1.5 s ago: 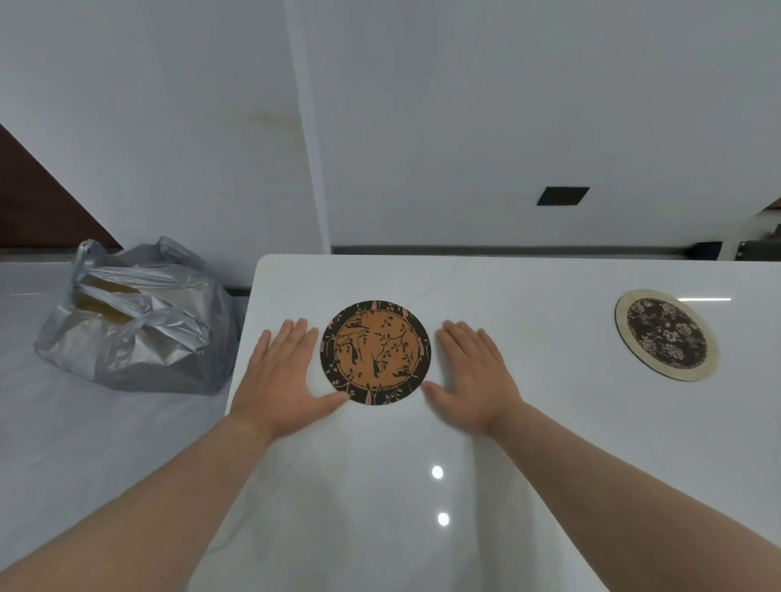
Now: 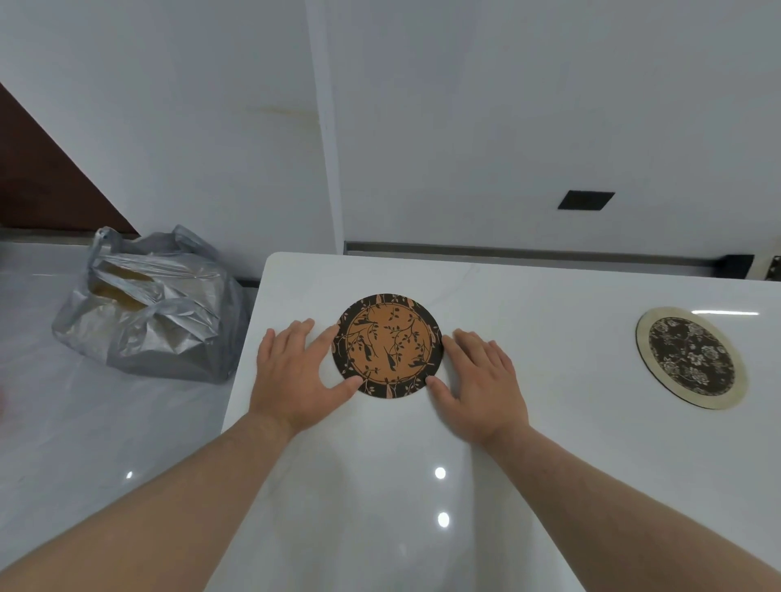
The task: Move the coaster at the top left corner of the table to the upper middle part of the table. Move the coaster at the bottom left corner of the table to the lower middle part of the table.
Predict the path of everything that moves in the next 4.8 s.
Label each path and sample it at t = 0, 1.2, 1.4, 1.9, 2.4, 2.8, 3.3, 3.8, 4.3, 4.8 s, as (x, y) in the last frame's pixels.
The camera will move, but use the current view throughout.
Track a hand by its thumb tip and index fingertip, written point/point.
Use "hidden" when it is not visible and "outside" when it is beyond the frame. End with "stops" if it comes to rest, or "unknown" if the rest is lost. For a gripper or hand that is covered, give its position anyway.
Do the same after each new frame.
left hand: (360, 377)/(335, 324) (366, 379)/(330, 320) (364, 377)/(330, 321) (337, 371)/(329, 332) (297, 432)/(309, 403) outside/(223, 555) outside outside outside outside
right hand: (433, 374)/(446, 334) (427, 378)/(447, 333) (427, 376)/(445, 332) (438, 383)/(443, 338) (475, 418)/(463, 380) (519, 521)/(488, 456) outside outside outside outside

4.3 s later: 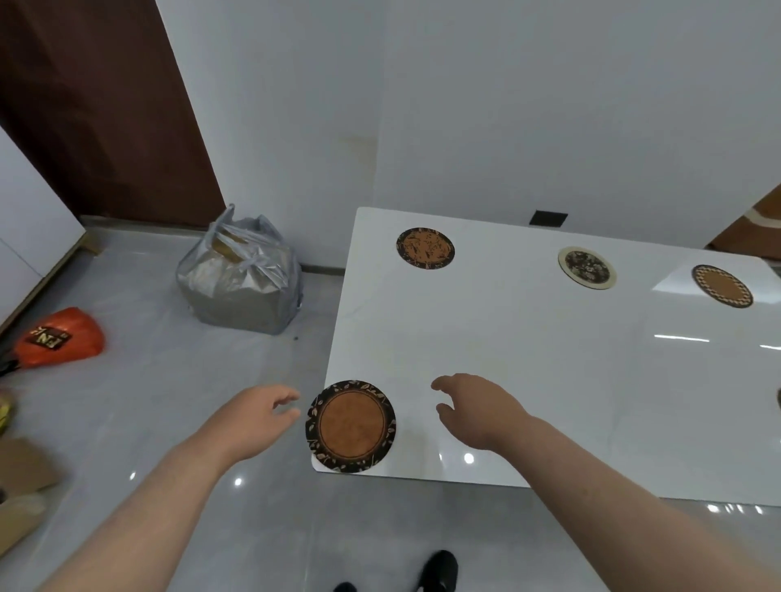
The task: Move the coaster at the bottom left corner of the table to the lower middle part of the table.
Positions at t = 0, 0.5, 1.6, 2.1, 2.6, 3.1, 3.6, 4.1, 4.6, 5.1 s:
plain cork coaster with black leafy rim: (350, 425) (350, 425) (398, 403) (431, 378) (430, 380) (429, 375) (431, 368) stops
left hand: (296, 410)/(299, 392) (305, 433)/(306, 416) (355, 396)/(357, 391) (395, 366)/(398, 359) (411, 398)/(388, 351) (419, 397)/(393, 344) (420, 389)/(396, 340) (420, 389)/(395, 342) stops
right hand: (442, 399)/(433, 379) (399, 422)/(396, 410) (442, 404)/(444, 409) (473, 376)/(478, 378) (462, 395)/(469, 358) (456, 398)/(463, 351) (458, 391)/(464, 349) stops

